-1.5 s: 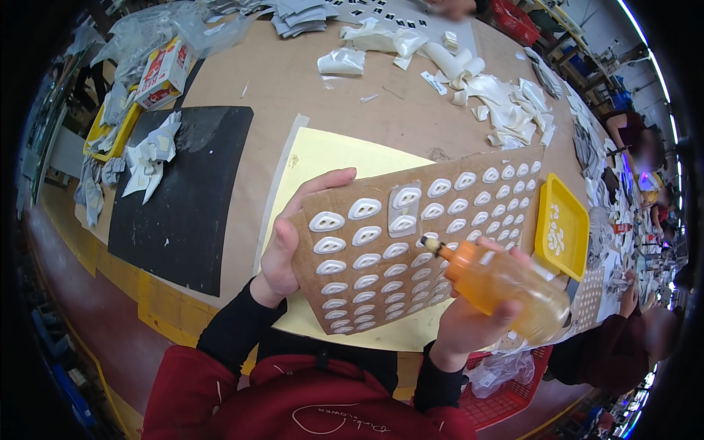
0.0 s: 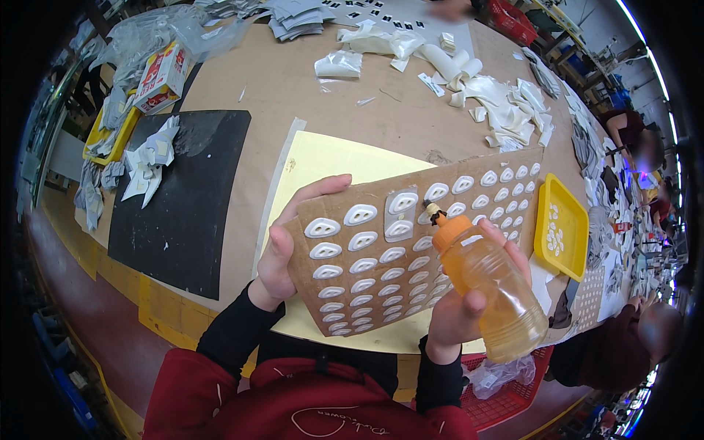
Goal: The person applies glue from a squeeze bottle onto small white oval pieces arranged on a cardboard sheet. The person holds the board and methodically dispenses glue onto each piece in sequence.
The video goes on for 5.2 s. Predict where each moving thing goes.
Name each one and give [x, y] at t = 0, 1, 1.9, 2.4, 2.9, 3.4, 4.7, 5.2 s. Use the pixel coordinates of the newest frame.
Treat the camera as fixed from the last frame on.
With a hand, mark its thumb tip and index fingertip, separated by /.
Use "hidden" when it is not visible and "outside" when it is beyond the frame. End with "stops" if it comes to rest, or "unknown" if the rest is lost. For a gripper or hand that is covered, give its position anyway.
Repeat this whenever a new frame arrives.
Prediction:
cardboard sheet with white oval pieces: [421, 245] [422, 245] [423, 245] [420, 244] [422, 244] [424, 245] [396, 206] [393, 206]
orange glue squeeze bottle: [487, 286] [524, 256] [532, 267] [540, 275] [536, 269] [558, 232] [464, 324] [463, 315]
right hand: [476, 306]/[511, 237] [514, 260]/[540, 207] [557, 292]/[551, 222] [572, 261]/[543, 249] [576, 267]/[540, 235] [595, 226]/[560, 198] [465, 337]/[473, 296] [463, 325]/[470, 288]

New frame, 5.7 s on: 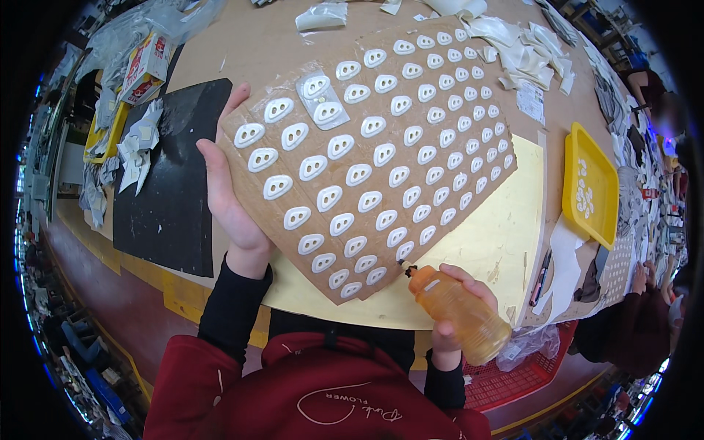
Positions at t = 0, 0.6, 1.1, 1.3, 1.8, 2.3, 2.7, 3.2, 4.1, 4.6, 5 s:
orange glue squeeze bottle: [458, 311] [450, 308] [448, 312] [455, 303] [469, 290] [478, 284] [471, 284] [453, 303] [453, 298] [471, 283] [460, 293]
right hand: [434, 334]/[468, 279] [412, 325]/[461, 276] [413, 329]/[458, 279] [418, 316]/[464, 266] [444, 296]/[481, 255] [479, 293]/[484, 253] [467, 294]/[484, 250] [427, 326]/[467, 269] [414, 316]/[468, 261] [444, 289]/[486, 245] [452, 304]/[471, 254]

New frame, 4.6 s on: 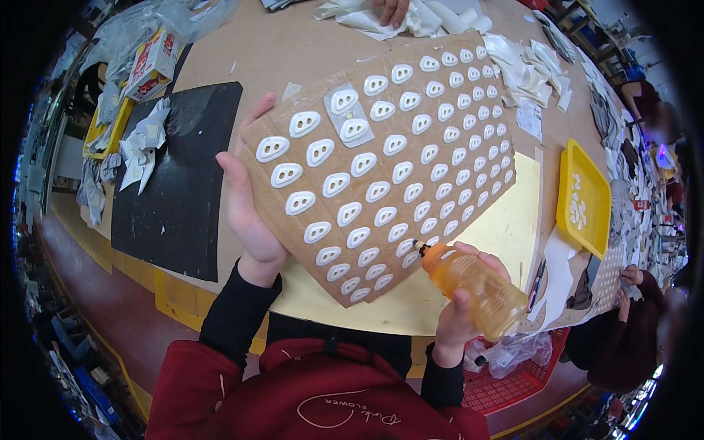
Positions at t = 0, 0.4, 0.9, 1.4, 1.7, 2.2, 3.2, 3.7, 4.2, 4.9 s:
cardboard sheet with white oval pieces: [403, 169] [402, 169] [403, 170] [402, 171] [401, 171] [389, 175] [397, 173] [402, 173] [398, 173] [395, 173]
orange glue squeeze bottle: [474, 289] [464, 299] [473, 278] [457, 299] [445, 307] [447, 306] [471, 288] [478, 276] [457, 288] [447, 291]
left hand: [206, 153]/[270, 103] [205, 152]/[268, 102] [208, 152]/[269, 104] [206, 153]/[271, 102] [204, 155]/[271, 102] [202, 170]/[280, 105] [201, 168]/[276, 104] [201, 163]/[270, 104] [202, 164]/[276, 105] [204, 169]/[278, 106]
right hand: [450, 294]/[488, 254] [458, 308]/[473, 263] [473, 288]/[484, 247] [438, 318]/[472, 264] [404, 325]/[457, 273] [409, 325]/[466, 271] [460, 296]/[482, 251] [483, 288]/[490, 240] [448, 306]/[475, 248] [412, 313]/[466, 249]

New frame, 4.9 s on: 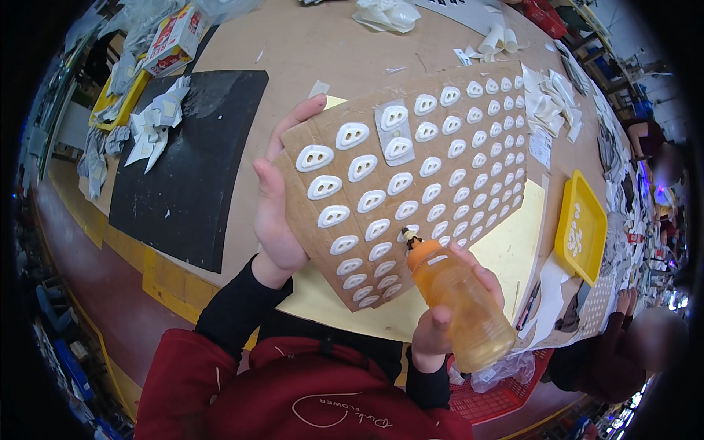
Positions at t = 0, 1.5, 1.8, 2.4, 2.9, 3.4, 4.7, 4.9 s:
orange glue squeeze bottle: [460, 302] [487, 297] [485, 275] [461, 296] [457, 300] [482, 276] [486, 268] [479, 280]
left hand: [239, 156]/[319, 103] [243, 164]/[318, 108] [243, 159]/[323, 107] [244, 161]/[326, 108] [247, 170]/[326, 108] [246, 168]/[327, 108] [250, 177]/[328, 112] [251, 178]/[330, 113]
right hand: [427, 322]/[479, 265] [489, 311]/[493, 257] [490, 282]/[497, 242] [450, 314]/[485, 256] [435, 318]/[479, 256] [471, 285]/[500, 236] [491, 280]/[502, 228] [475, 298]/[499, 234]

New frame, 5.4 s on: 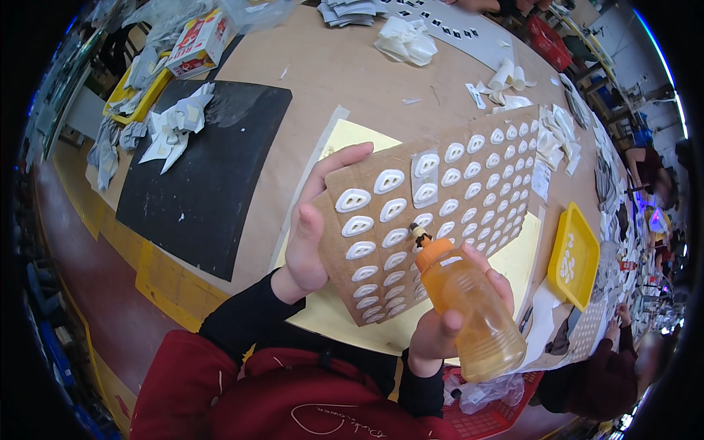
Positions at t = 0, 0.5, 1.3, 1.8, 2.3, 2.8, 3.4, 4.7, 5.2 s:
cardboard sheet with white oval pieces: [445, 220] [432, 225] [415, 231] [414, 234] stops
orange glue squeeze bottle: [469, 308] [481, 296] [496, 256] [434, 268] [424, 277] [427, 254] [440, 241] [531, 351] [509, 347]
right hand: [455, 323]/[493, 266] [467, 306]/[500, 253] [510, 267]/[503, 218] [398, 288]/[422, 240] [387, 302]/[413, 253] [403, 282]/[425, 228] [424, 256]/[445, 210] [549, 366]/[542, 330] [525, 356]/[518, 327]

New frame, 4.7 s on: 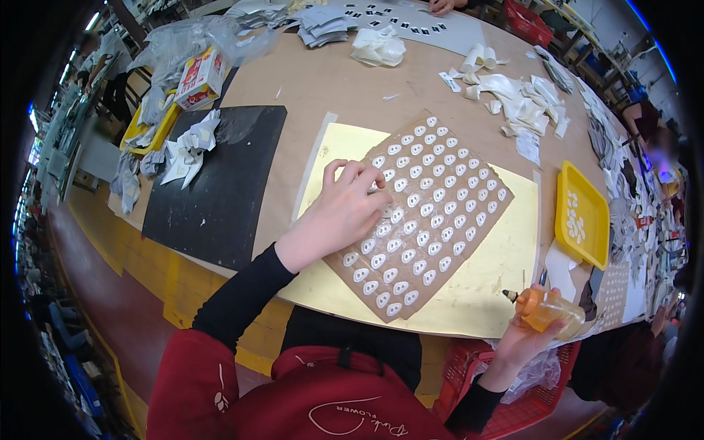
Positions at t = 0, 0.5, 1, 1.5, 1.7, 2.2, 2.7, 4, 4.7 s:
orange glue squeeze bottle: [548, 311] [526, 313] [521, 308] [521, 307] [522, 306] [544, 300] [423, 207] [408, 199] [522, 297]
left hand: [376, 211]/[383, 204] [367, 219]/[374, 213] [363, 213]/[374, 211] [364, 217]/[362, 206] [370, 218]/[368, 207] [319, 161]/[320, 156] [322, 194]/[323, 187] [318, 195]/[330, 187] [326, 213]/[340, 187]
right hand: [569, 323]/[556, 289] [543, 319]/[533, 292] [537, 315]/[526, 289] [538, 312]/[526, 287] [539, 311]/[527, 286] [558, 308]/[545, 275] [412, 211]/[431, 182] [384, 215]/[405, 180] [550, 291]/[512, 274]

